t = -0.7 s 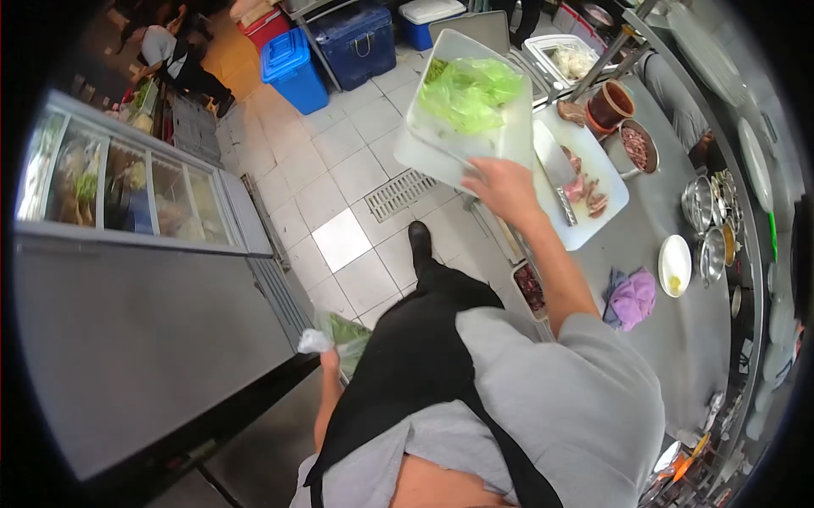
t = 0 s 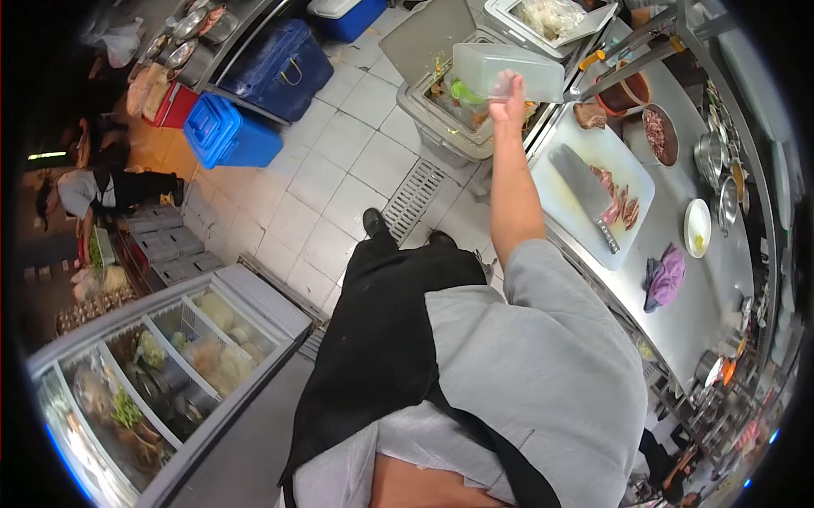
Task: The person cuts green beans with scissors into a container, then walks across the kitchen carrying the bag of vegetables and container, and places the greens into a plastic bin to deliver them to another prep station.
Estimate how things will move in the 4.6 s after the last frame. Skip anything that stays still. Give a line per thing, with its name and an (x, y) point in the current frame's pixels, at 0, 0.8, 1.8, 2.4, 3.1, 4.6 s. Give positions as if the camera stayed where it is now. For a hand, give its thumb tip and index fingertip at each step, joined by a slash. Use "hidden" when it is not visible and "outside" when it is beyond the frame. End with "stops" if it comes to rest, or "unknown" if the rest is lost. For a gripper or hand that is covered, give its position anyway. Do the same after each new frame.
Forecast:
clear plastic bin: (506, 72) (494, 60) (278, 158) (175, 210) (113, 242) (107, 309)
clear bag of green beans: (365, 324) (289, 228) (278, 175) (182, 212) (116, 242) (104, 316)
left hand: (290, 313)/(285, 306) (280, 226)/(282, 221) (251, 168)/(251, 163) (185, 243)/(190, 249) (122, 262)/(127, 264) (175, 232)/(181, 233)
right hand: (521, 77)/(518, 74) (495, 74)/(492, 76) (361, 196)/(352, 199) (215, 206)/(213, 211) (112, 204)/(106, 187) (99, 298)/(107, 294)

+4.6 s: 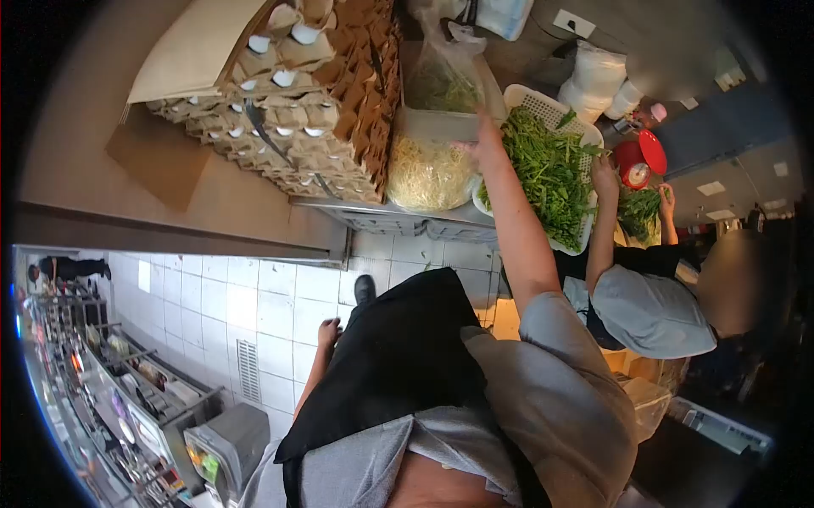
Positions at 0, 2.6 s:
left hand: (340, 322)/(338, 320) (144, 341)/(147, 341)
right hand: (479, 104)/(479, 118) (163, 268)/(166, 266)

